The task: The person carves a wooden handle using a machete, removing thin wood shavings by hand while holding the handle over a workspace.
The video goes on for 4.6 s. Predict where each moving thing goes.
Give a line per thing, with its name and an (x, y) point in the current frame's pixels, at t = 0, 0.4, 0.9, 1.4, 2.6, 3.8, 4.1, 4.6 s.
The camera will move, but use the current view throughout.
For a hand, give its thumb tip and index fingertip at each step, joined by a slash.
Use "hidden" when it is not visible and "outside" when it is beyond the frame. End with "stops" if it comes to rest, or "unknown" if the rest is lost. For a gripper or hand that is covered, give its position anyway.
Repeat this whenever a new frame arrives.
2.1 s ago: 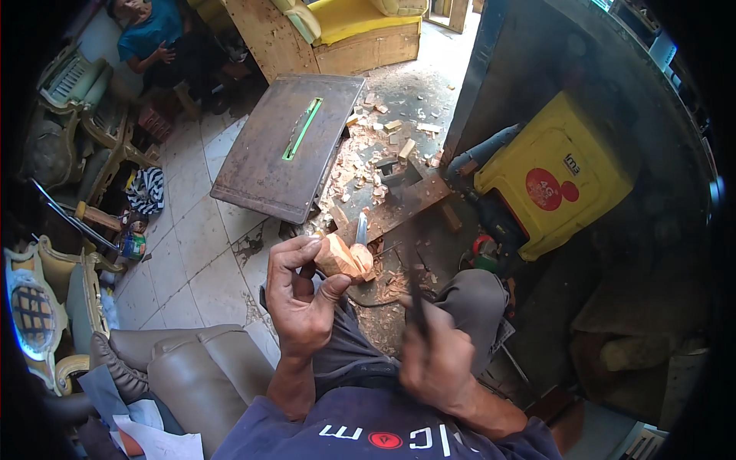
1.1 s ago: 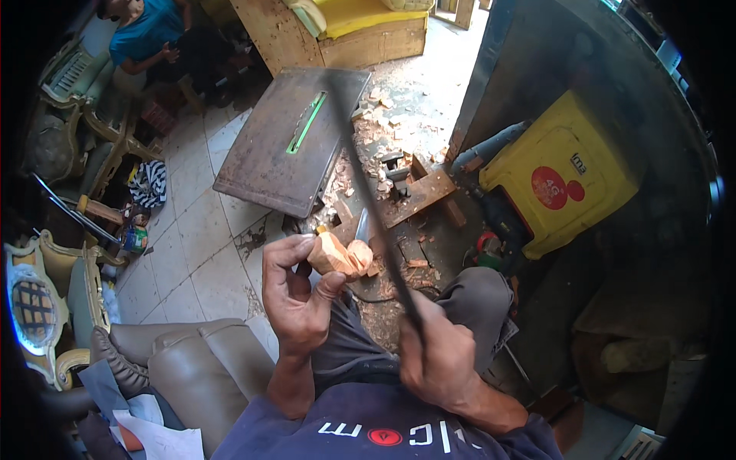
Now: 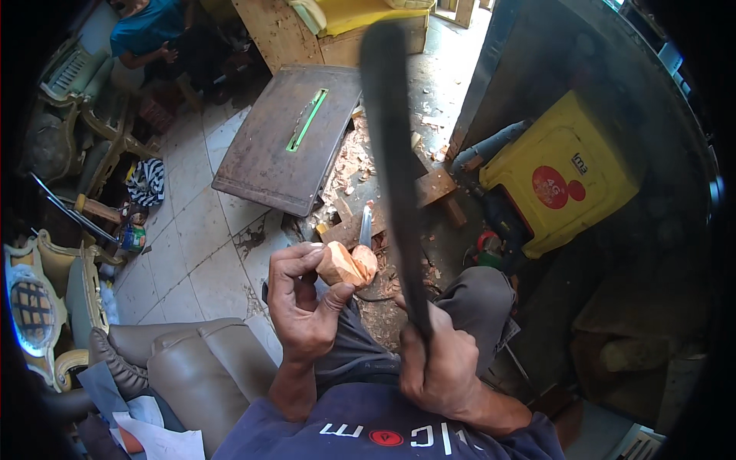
machete with curved reddish wooden handle: (355, 255) (355, 255) (353, 245) (348, 245) (351, 247) (325, 178) (377, 120) (381, 182)
dark carving machete with rounded tip: (403, 207) (350, 254) (357, 250) (361, 266) (398, 225) (430, 153) (450, 148) (438, 136)
left hand: (351, 288)/(320, 257) (349, 286)/(319, 257) (350, 278)/(321, 249) (335, 272)/(307, 243) (340, 269)/(310, 244) (331, 193)/(264, 162) (397, 128)/(366, 110) (379, 121)/(387, 121)
right hand: (395, 324)/(395, 292) (394, 321)/(394, 295) (395, 319)/(394, 287) (396, 324)/(393, 293) (398, 326)/(398, 295) (427, 225)/(426, 209) (437, 202)/(437, 191) (447, 185)/(448, 160)

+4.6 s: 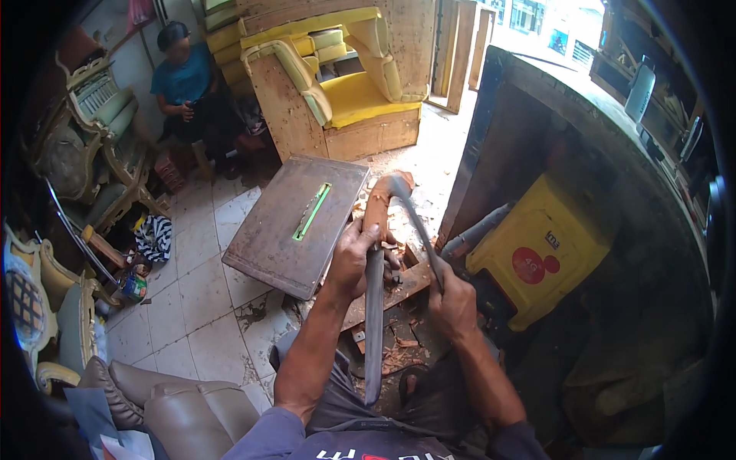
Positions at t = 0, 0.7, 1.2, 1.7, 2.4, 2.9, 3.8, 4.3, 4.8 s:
machete with curved reddish wooden handle: (375, 276) (373, 314) (372, 311) (361, 307) (372, 308) (368, 311) (370, 305) (361, 299) (354, 290)
dark carving machete with rounded tip: (423, 236) (367, 227) (363, 231) (365, 231) (369, 217) (361, 223) (360, 223) (362, 235) (417, 216)
left hand: (375, 226)/(381, 225) (381, 241)/(369, 235) (381, 239)/(366, 239) (382, 243)/(365, 233) (380, 235)/(362, 233) (377, 234)/(360, 238) (372, 235)/(357, 236) (379, 245)/(377, 241) (350, 232)/(359, 236)
right hand: (431, 276)/(431, 256) (392, 254)/(407, 251) (388, 249)/(401, 250) (388, 256)/(400, 251) (387, 246)/(397, 244) (391, 249)/(397, 247) (388, 249)/(397, 248) (390, 255)/(400, 252) (389, 245)/(390, 248)

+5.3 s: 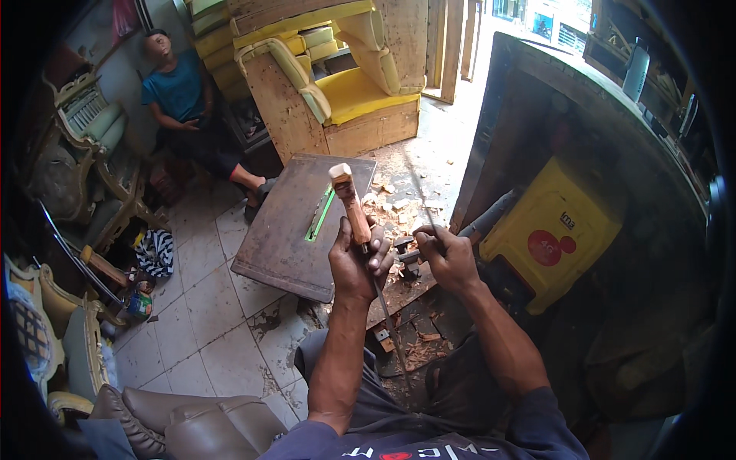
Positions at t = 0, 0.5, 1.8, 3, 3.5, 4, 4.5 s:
machete with curved reddish wooden handle: (375, 278) (388, 297) (392, 309) (395, 311) (384, 309) (383, 310) (358, 274)
dark carving machete with rounded tip: (429, 219) (375, 234) (392, 254) (403, 251) (390, 246) (385, 230) (453, 203)
left hand: (339, 217)/(368, 218) (381, 233)/(407, 224) (422, 259)/(421, 260) (423, 250)/(422, 257) (405, 251)/(415, 239) (403, 244)/(405, 249) (359, 229)/(355, 233)
right hand: (418, 241)/(418, 236) (416, 246)/(417, 237) (423, 253)/(429, 249) (436, 226)/(435, 222) (438, 221)/(437, 220) (412, 245)/(423, 247) (425, 233)/(418, 250)

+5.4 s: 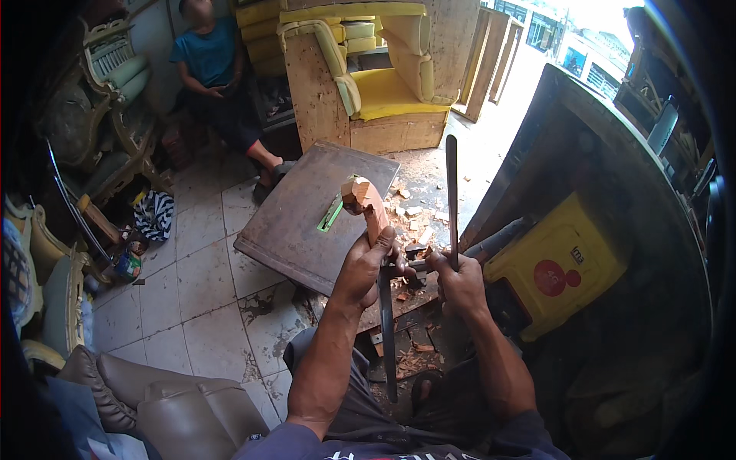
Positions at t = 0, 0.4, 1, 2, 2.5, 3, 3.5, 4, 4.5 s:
machete with curved reddish wooden handle: (384, 282) (414, 303) (358, 284) (307, 273) (312, 272) (323, 263) (315, 306) (318, 320) (317, 325)
dark carving machete with rounded tip: (453, 219) (485, 199) (476, 274) (391, 305) (391, 310) (394, 309) (400, 312) (397, 302) (393, 307)
left hand: (386, 228)/(396, 236) (428, 240)/(447, 259) (389, 351)/(377, 336) (363, 290)/(361, 288) (370, 293)/(369, 289) (375, 286)/(374, 279) (365, 302)/(365, 295) (366, 307)/(365, 299) (367, 310)/(365, 300)
right hand: (435, 255)/(429, 267) (465, 228)/(451, 245) (453, 286)/(432, 293) (410, 337)/(409, 318) stops

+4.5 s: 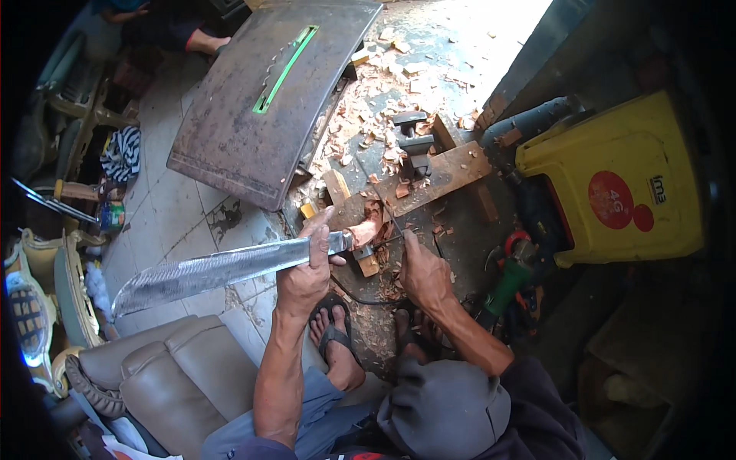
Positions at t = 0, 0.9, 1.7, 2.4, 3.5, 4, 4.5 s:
machete with curved reddish wooden handle: (253, 261) (261, 275) (264, 273) (266, 270) (276, 265) stops
dark carving machete with rounded tip: (385, 205) (387, 201) (393, 211) (385, 202) (397, 193) (388, 188) (389, 200)
left hand: (325, 228)/(329, 208) (321, 235)/(329, 218) (312, 240)/(324, 225) (300, 241)/(313, 225) stops

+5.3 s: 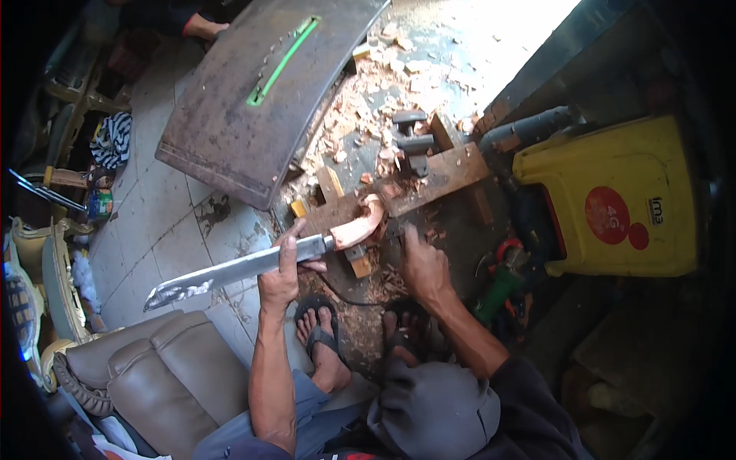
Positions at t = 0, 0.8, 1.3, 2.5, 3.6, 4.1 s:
dark carving machete with rounded tip: (389, 207) (391, 191) (384, 191) (388, 190) (384, 201) (385, 204)

